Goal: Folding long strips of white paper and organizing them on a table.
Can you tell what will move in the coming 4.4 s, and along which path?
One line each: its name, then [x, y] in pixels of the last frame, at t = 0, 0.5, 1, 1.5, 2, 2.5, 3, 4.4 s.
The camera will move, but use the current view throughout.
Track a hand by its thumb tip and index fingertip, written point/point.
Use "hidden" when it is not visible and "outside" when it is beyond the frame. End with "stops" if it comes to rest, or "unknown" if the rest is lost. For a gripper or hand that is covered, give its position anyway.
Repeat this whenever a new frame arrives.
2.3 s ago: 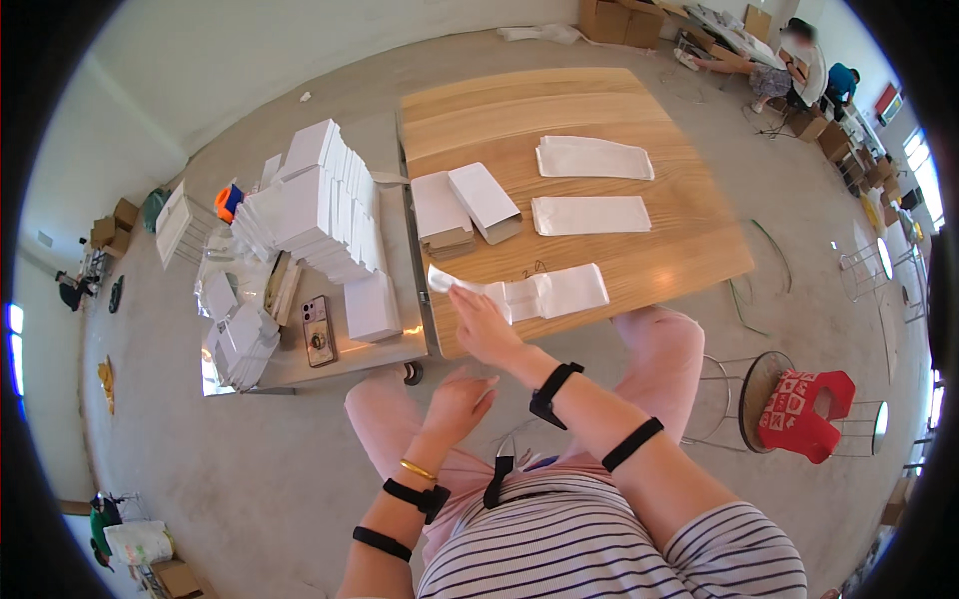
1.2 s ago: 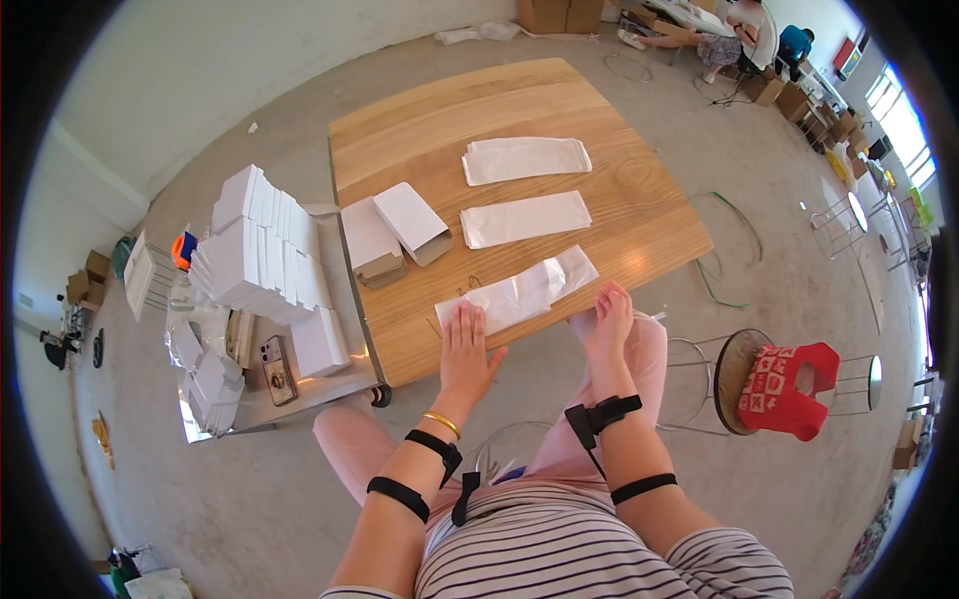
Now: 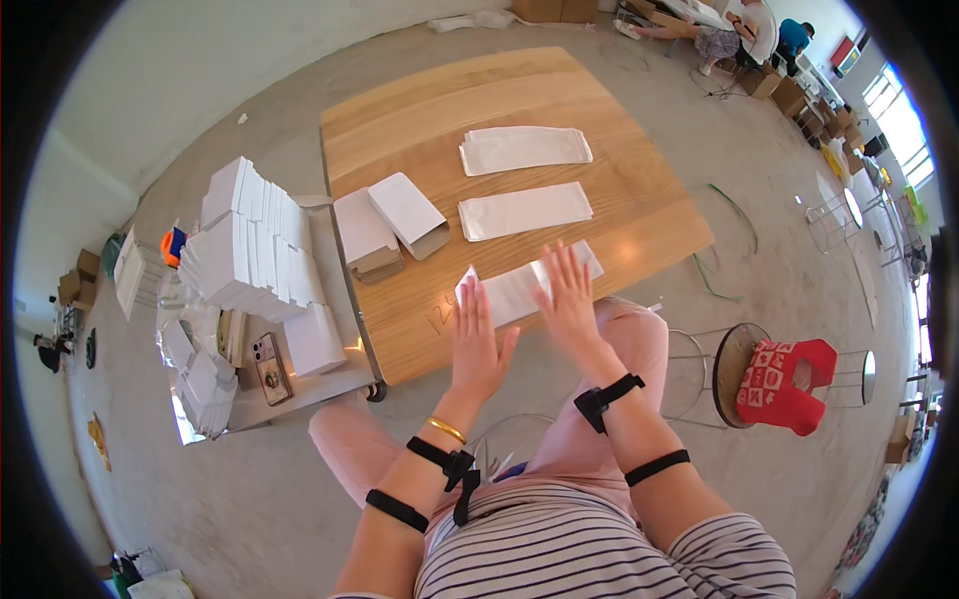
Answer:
long white paper strip: [524, 211] [524, 211] [524, 211] [524, 211] [518, 208] [441, 293] [424, 300] [457, 312]
left hand: [512, 328]/[474, 284] [552, 324]/[528, 281] [509, 338]/[481, 293] [490, 335]/[468, 295] [469, 318]/[439, 288] [406, 317]/[415, 313] [451, 358]/[433, 321] [452, 357]/[430, 320]
right hand: [523, 295]/[538, 252] [567, 293]/[574, 263] [500, 323]/[508, 278] unknown

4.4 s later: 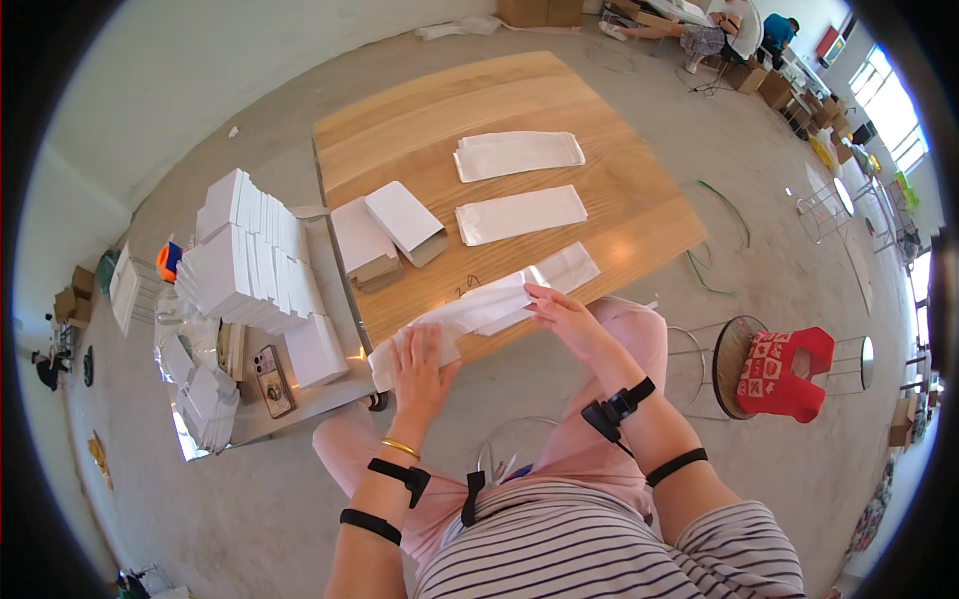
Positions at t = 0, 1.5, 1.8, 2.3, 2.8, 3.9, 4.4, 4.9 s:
long white paper strip: [563, 270] hidden [517, 268] [490, 304] [507, 295] [515, 293] [513, 290] [504, 301]
long white paper strip: [462, 317] [484, 310] [459, 325] [447, 334] [442, 334] [444, 334] [444, 333] [457, 321]
left hand: [458, 363]/[434, 326] [556, 329]/[540, 284] [549, 366]/[539, 329] [507, 377]/[506, 350] [515, 342]/[498, 300] unknown
right hand: [538, 299]/[523, 287] [587, 272]/[597, 270] [513, 293]/[521, 288] [532, 302]/[545, 299] [536, 296]/[548, 297] [539, 302]/[554, 302] [510, 316]/[525, 271] [530, 312]/[548, 271]

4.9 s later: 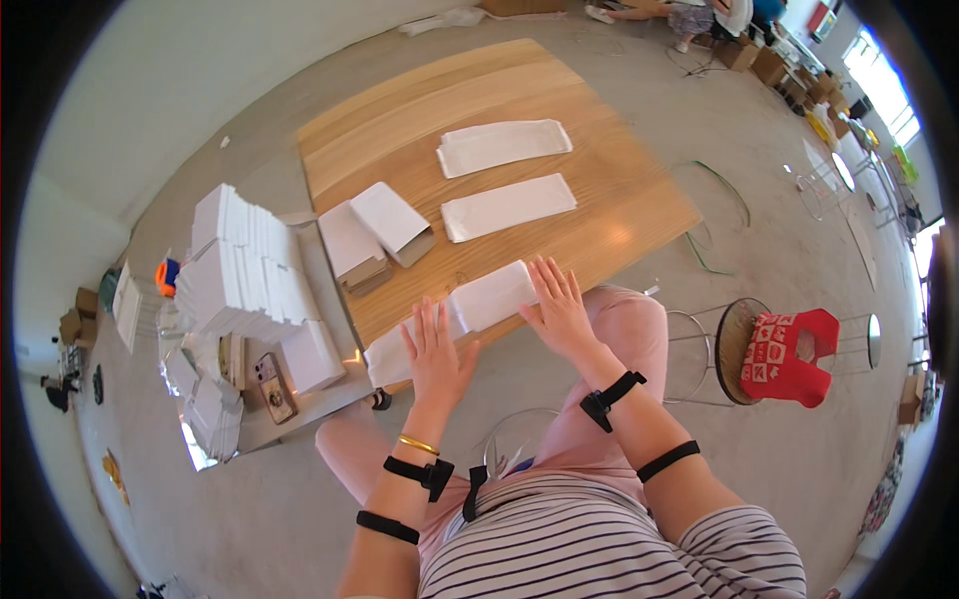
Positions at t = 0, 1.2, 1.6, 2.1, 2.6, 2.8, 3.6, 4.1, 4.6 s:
long white paper strip: [491, 297] [513, 286] hidden hidden hidden hidden hidden hidden hidden
long white paper strip: [447, 319] [414, 324] [477, 298] [504, 290] [509, 289] [507, 285] [508, 284] [510, 283] [522, 282]
left hand: [477, 345]/[441, 303] [377, 372]/[345, 352] [474, 336]/[437, 301] unknown
right hand: [521, 305]/[537, 262] [477, 330]/[453, 291] [569, 286]/[546, 256] [603, 282]/[584, 257] [554, 305]/[540, 275] [511, 338]/[497, 303] [491, 339]/[478, 295] [484, 337]/[478, 290] [561, 295]/[565, 258]

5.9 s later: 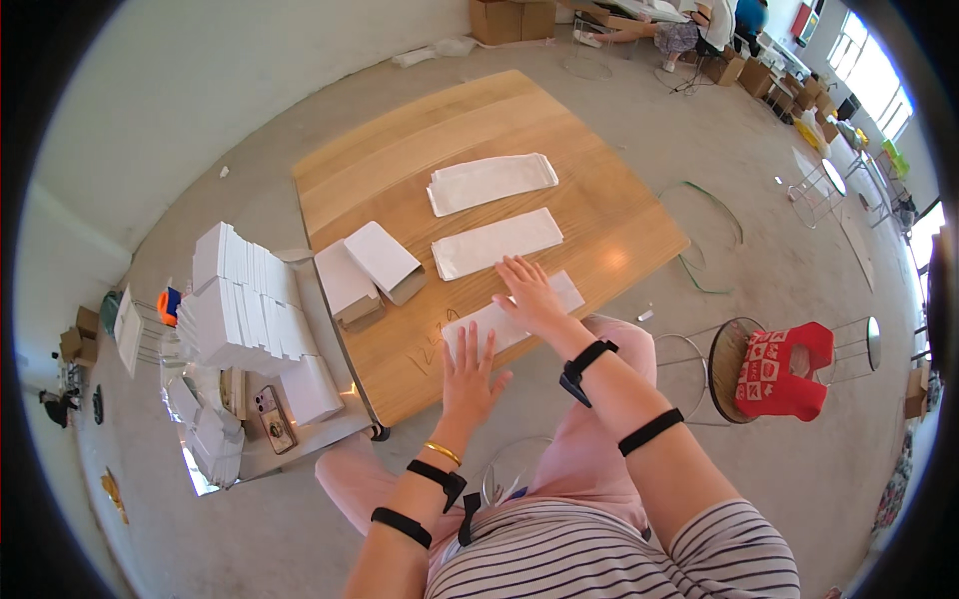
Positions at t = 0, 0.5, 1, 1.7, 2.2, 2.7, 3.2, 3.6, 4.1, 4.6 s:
long white paper strip: [496, 243] [494, 242] [428, 326] [382, 395] [421, 372] [429, 361] [418, 361] [424, 372] [428, 380] [443, 353]
left hand: [508, 373]/[490, 331] [466, 374]/[440, 340] [420, 345]/[432, 336] [392, 402]/[384, 378] [383, 394]/[350, 379] [464, 375]/[452, 369] [443, 370]/[440, 371] [408, 379]/[404, 377] [450, 409]/[422, 370] [459, 402]/[427, 362]
right hand: [495, 296]/[499, 261] [472, 292]/[480, 258] [436, 386]/[418, 360] [429, 366]/[424, 376] [452, 363]/[458, 361] [446, 361]/[454, 362] [449, 366]/[458, 368] [466, 362]/[477, 361] [487, 379]/[493, 369] [494, 340]/[493, 322]

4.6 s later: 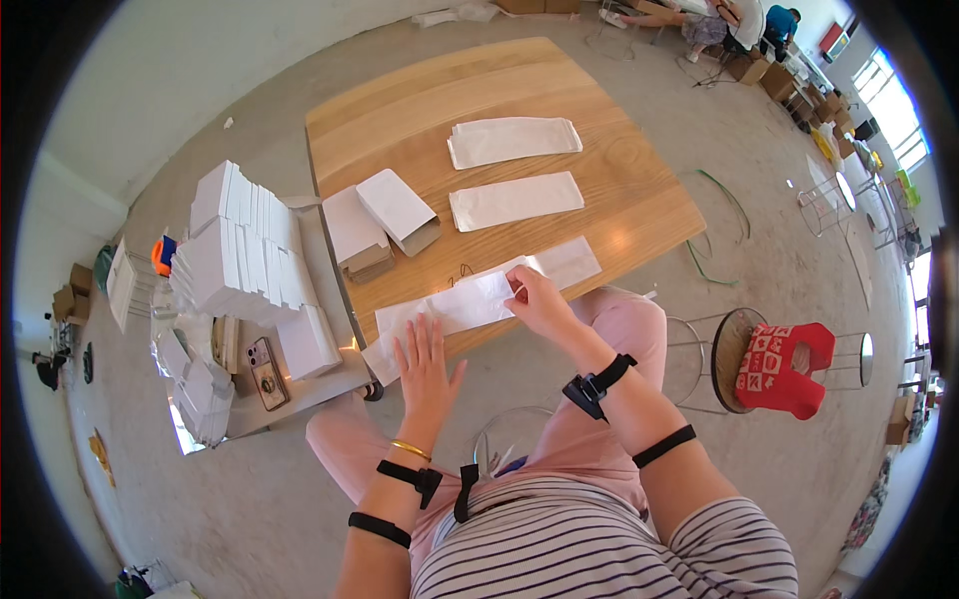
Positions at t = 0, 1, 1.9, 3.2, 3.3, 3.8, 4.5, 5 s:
long white paper strip: [563, 264] hidden [508, 281] [494, 296] [494, 296] [494, 296] hidden hidden
long white paper strip: [454, 310] [494, 292] [435, 330] [421, 334] [420, 343] [447, 305] [518, 283] [518, 279]
left hand: [463, 363]/[434, 319] [506, 354]/[478, 297] [506, 388]/[501, 356] [425, 353]/[398, 325] [395, 366]/[372, 344] [426, 352]/[397, 322] [498, 337]/[468, 298] [498, 341]/[473, 297]
right hand: [506, 301]/[507, 283] [586, 264]/[596, 250] [474, 308]/[484, 296] [456, 356]/[447, 330] [446, 391]/[424, 364] [510, 299]/[498, 268] [604, 268]/[589, 258] [479, 337]/[480, 292]

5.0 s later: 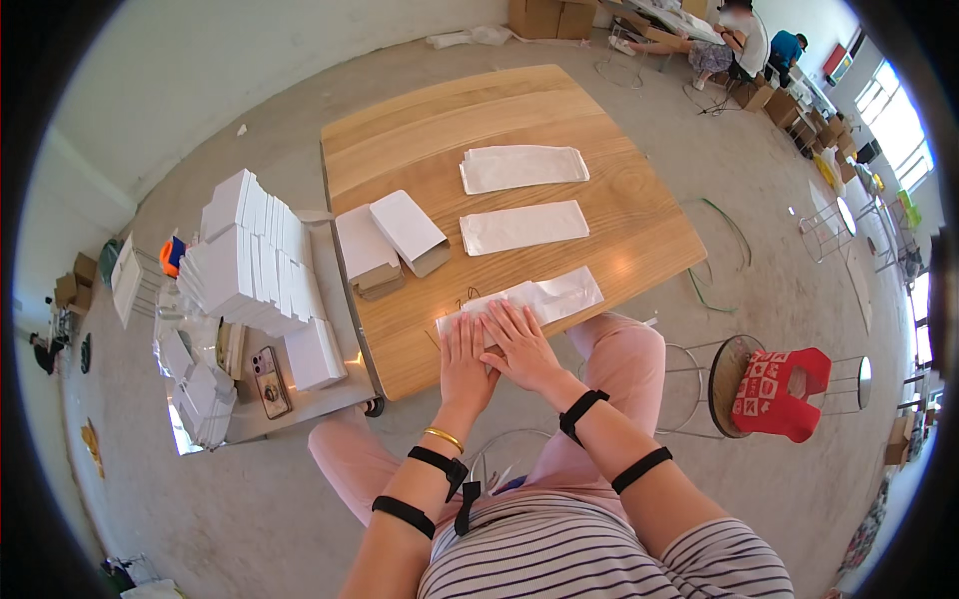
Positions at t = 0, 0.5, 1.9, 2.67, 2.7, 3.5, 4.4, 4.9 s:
long white paper strip: [521, 302] [521, 303] [541, 293] [526, 303] stops
long white paper strip: [524, 228] [524, 228] [524, 228] [520, 229] [500, 238] [422, 346] [441, 340] [457, 334]
left hand: [499, 362]/[476, 319] [490, 363]/[452, 322] [509, 356]/[486, 310] [488, 349]/[463, 314] [486, 346]/[461, 312] [397, 346]/[390, 334] [443, 341]/[439, 343] [447, 376]/[438, 341]
right hand: [481, 358]/[484, 314] [482, 355]/[482, 311] [512, 341]/[516, 298] [500, 271]/[511, 236] [498, 274]/[507, 238] [463, 333]/[460, 332] [468, 326]/[477, 330] [506, 322]/[511, 312]

